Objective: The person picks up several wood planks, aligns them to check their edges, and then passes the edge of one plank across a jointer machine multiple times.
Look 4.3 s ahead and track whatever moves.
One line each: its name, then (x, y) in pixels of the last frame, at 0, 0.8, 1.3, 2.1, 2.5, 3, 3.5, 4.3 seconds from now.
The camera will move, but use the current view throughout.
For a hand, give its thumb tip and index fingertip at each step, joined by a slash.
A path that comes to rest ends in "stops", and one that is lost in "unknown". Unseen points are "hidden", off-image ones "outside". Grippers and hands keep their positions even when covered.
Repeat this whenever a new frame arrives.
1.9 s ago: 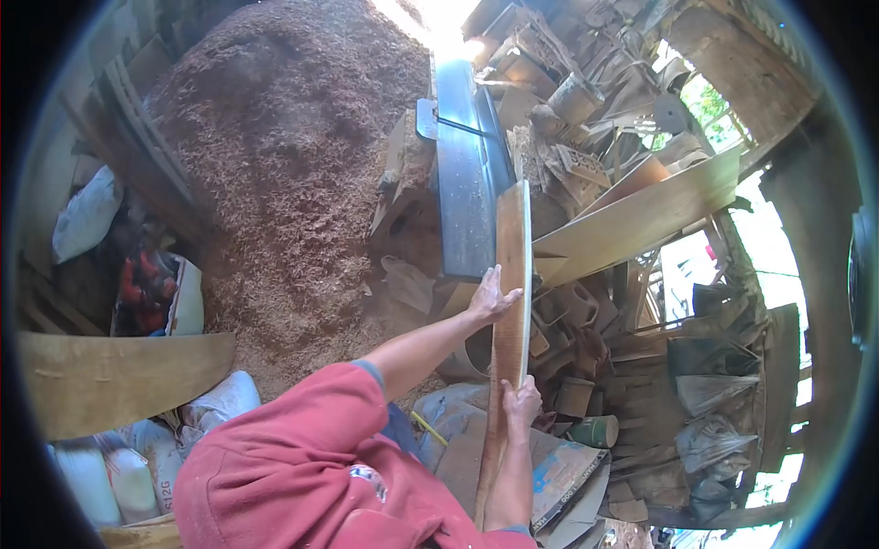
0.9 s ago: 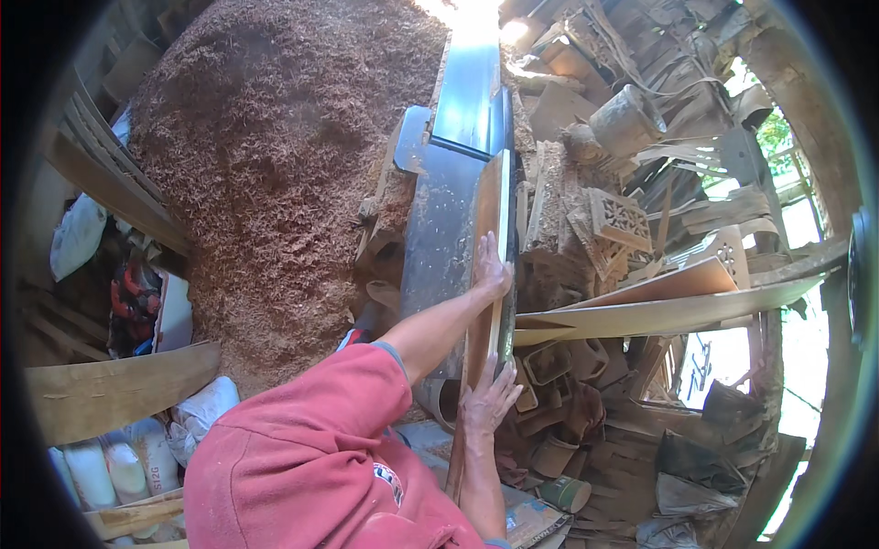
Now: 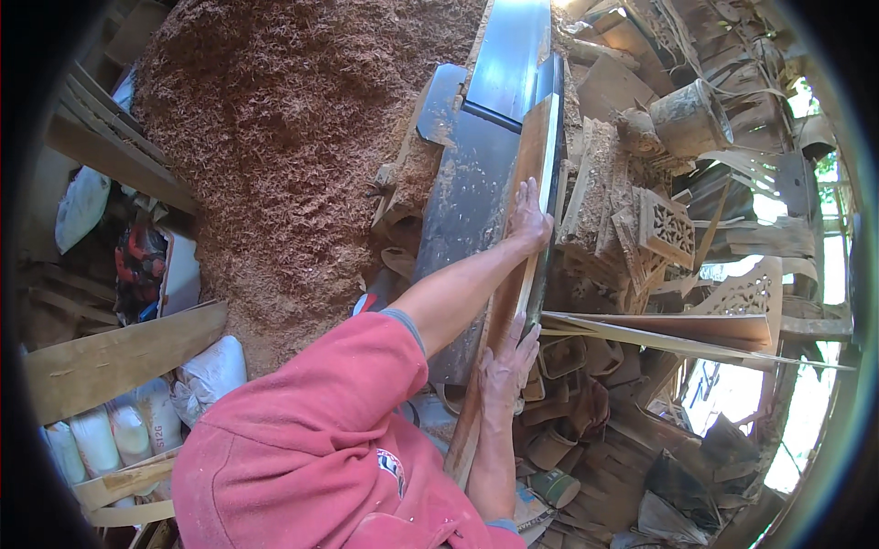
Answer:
long reddish-brown wood plank: (514, 274) (519, 253) (525, 230) (524, 207) (522, 206) (530, 196) (531, 178) (531, 153)
right hand: (488, 351)/(525, 315) (498, 322)/(534, 281) (503, 300)/(538, 259) (513, 257)/(547, 216) (518, 236)/(550, 195) (527, 211)/(555, 170) (530, 191)/(558, 152) (537, 164)/(560, 127)

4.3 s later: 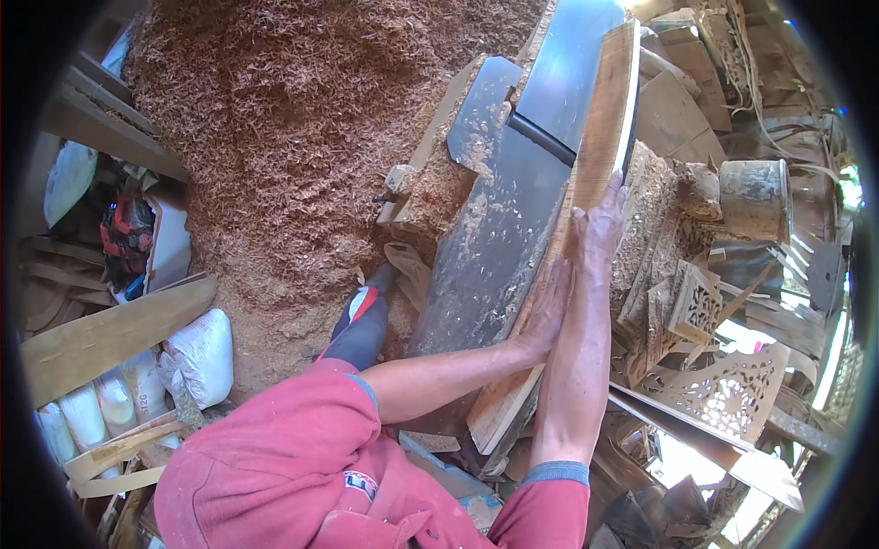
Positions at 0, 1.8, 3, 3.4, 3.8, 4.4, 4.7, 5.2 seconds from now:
long reddish-brown wood plank: (582, 199) (604, 149) (611, 131) (615, 118) (615, 107) (612, 106) (612, 95) (609, 79)
left hand: (581, 313)/(565, 260) (608, 234)/(588, 186) (624, 179)/(600, 138) (627, 167)/(603, 126) (639, 149)/(608, 105) (424, 257)/(416, 222) (395, 280)/(386, 255) (370, 294)/(356, 274)
right hand: (584, 210)/(624, 174) (516, 360)/(565, 338) (542, 305)/(592, 276) (551, 289)/(598, 260) (558, 266)/(606, 238) (571, 242)/(615, 214) (574, 229)/(619, 201) (584, 199)/(629, 173)

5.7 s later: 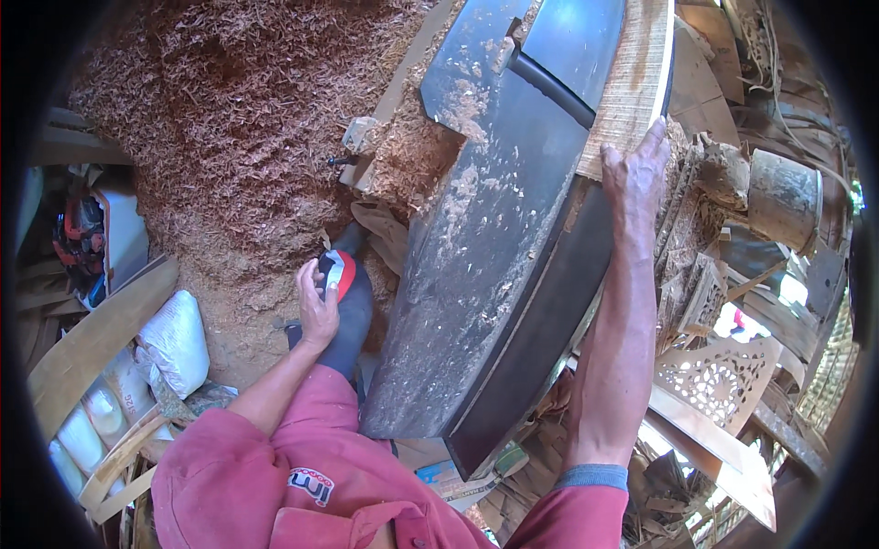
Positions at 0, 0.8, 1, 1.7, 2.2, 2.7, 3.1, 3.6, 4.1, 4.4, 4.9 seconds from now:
long reddish-brown wood plank: (646, 34) (645, 33) (643, 29) outside (725, 75) (576, 462) outside outside outside outside outside
left hand: (332, 283)/(315, 259) (323, 277)/(306, 250) (322, 276)/(305, 248) (278, 245)/(265, 222) outside/(587, 1) (615, 269)/(616, 271) outside outside outside outside outside
right hand: (609, 141)/(665, 120) (621, 98)/(672, 82) (621, 84)/(671, 70) (643, 21)/(660, 26) (696, 239)/(710, 224) outside outside outside outside outside outside

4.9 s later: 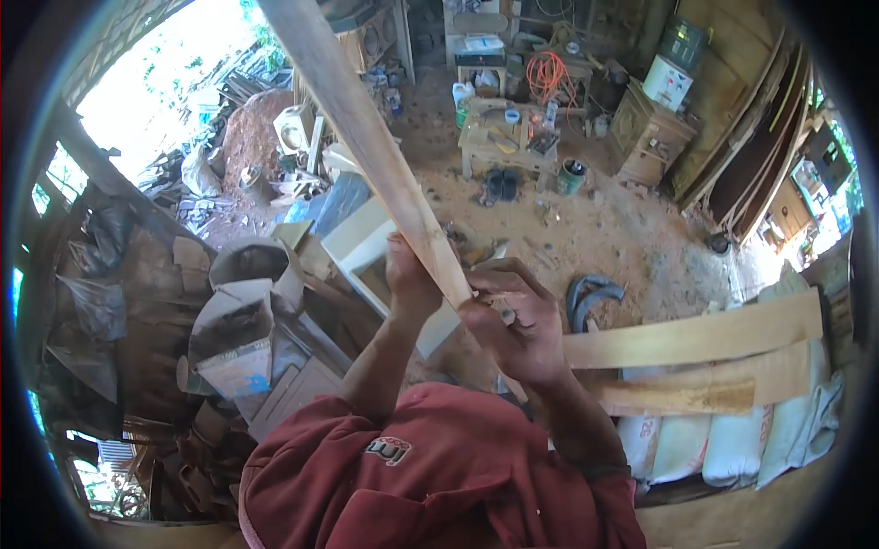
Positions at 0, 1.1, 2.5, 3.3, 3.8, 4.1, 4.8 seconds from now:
long reddish-brown wood plank: (378, 158) (574, 97) (824, 205) (812, 274) (804, 295) (804, 305) (794, 322)
left hand: (397, 240)/(435, 226) (601, 95)/(589, 76) (817, 186)/(818, 187) (772, 204)/(765, 202) (792, 215)/(783, 213) (797, 230)/(790, 227) (792, 261)/(787, 260)
right hand: (457, 315)/(467, 277) (667, 166)/(679, 158) (811, 204)/(812, 208) (831, 271)/(828, 273) (819, 300)/(815, 303) (815, 312)/(812, 315) (808, 336)/(806, 337)

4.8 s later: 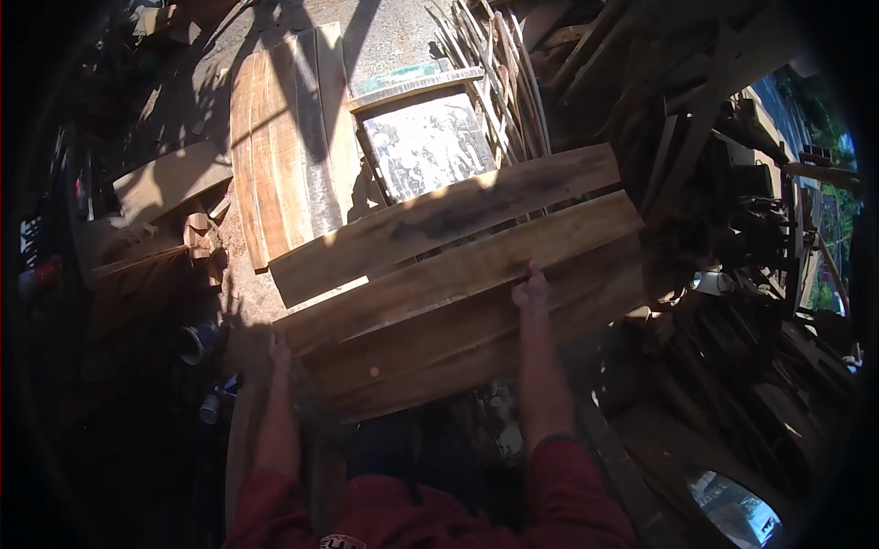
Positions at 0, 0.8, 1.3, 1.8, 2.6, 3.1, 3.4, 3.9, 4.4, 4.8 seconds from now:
long reddish-brown wood plank: (460, 272) (463, 275) (465, 269) (459, 257) (459, 257) (459, 257) (447, 254) (436, 257) stops
wood plank with dark stain: (450, 215) (450, 215) (450, 215) (471, 209) (451, 215) (444, 221) (423, 226) stops
left hand: (279, 326)/(281, 329) (283, 320)/(287, 323) (292, 301)/(275, 301) (473, 226)/(460, 201) (441, 201)/(431, 192) (341, 250)/(318, 224) (294, 334)/(288, 331) (306, 339)/(308, 335) (300, 340)/(301, 336) (309, 344)/(313, 343)
right hand: (533, 258)/(525, 254) (488, 249)/(500, 242) (485, 310)/(509, 286) (500, 367)/(522, 367) (502, 367)/(526, 362) (506, 366)/(528, 362) stops

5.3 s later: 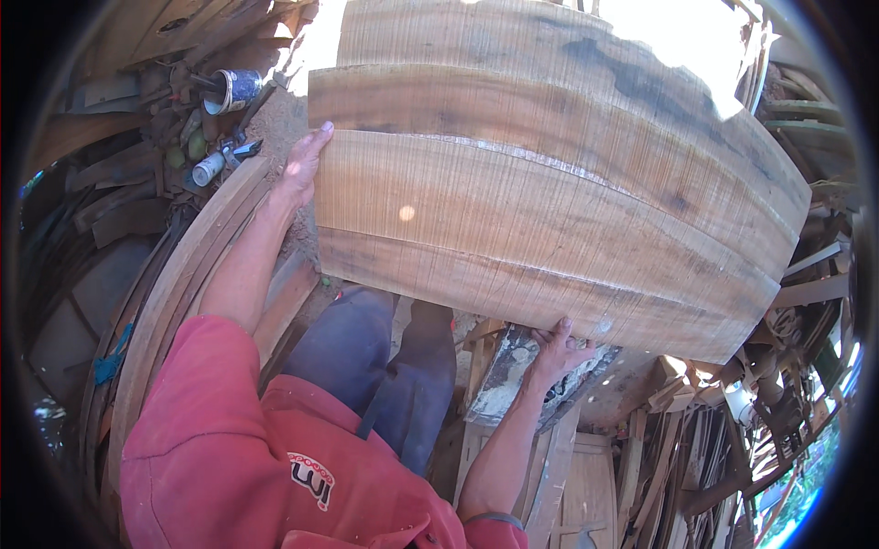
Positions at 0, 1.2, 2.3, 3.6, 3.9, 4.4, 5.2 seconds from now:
long reddish-brown wood plank: (563, 121) (565, 142) (534, 202) (530, 253) (578, 114) (604, 28) (610, 101)
wood plank with dark stain: (588, 55) (588, 55) (588, 55) (588, 55) (588, 55) (588, 55) (619, 147)
left hand: (331, 124)/(342, 135) (292, 59)/(295, 56) (304, 160)/(305, 176) (270, 171)/(253, 136) (294, 26)/(286, 26) outside (361, 24)/(332, 40)
right hand: (567, 319)/(589, 331) (675, 183)/(664, 171) (629, 189)/(632, 197) (638, 316)/(618, 263) (722, 196)/(692, 149) (708, 49)/(718, 67) (675, 97)/(704, 89)

